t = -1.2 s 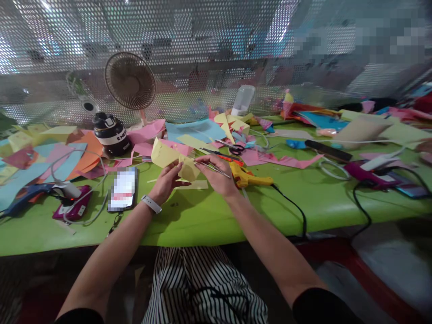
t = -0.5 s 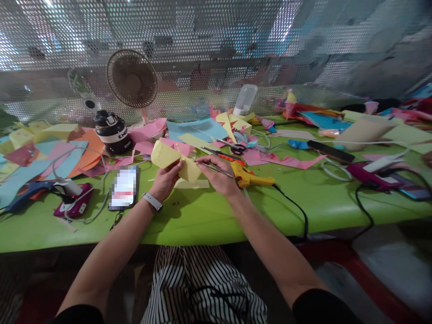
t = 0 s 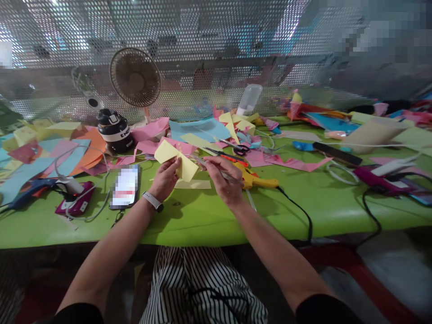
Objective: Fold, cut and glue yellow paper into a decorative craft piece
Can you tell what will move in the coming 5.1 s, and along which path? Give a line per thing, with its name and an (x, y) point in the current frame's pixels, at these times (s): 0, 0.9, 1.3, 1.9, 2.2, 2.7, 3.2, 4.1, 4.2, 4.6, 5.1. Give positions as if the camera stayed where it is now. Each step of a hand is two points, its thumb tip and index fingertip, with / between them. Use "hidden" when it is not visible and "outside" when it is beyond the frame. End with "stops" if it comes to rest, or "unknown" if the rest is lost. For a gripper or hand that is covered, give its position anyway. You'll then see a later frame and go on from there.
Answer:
left hand: (181, 160)/(181, 159) (183, 161)/(181, 158) (183, 161)/(182, 159) (183, 161)/(182, 158) (183, 161)/(182, 159) (184, 162)/(181, 159) (188, 164)/(186, 160) stops
right hand: (205, 165)/(200, 161) (201, 162)/(199, 162) (201, 161)/(200, 162) (200, 163)/(202, 157) (200, 163)/(201, 157) (202, 164)/(202, 158) (194, 165)/(194, 167) (205, 159)/(208, 156) stops

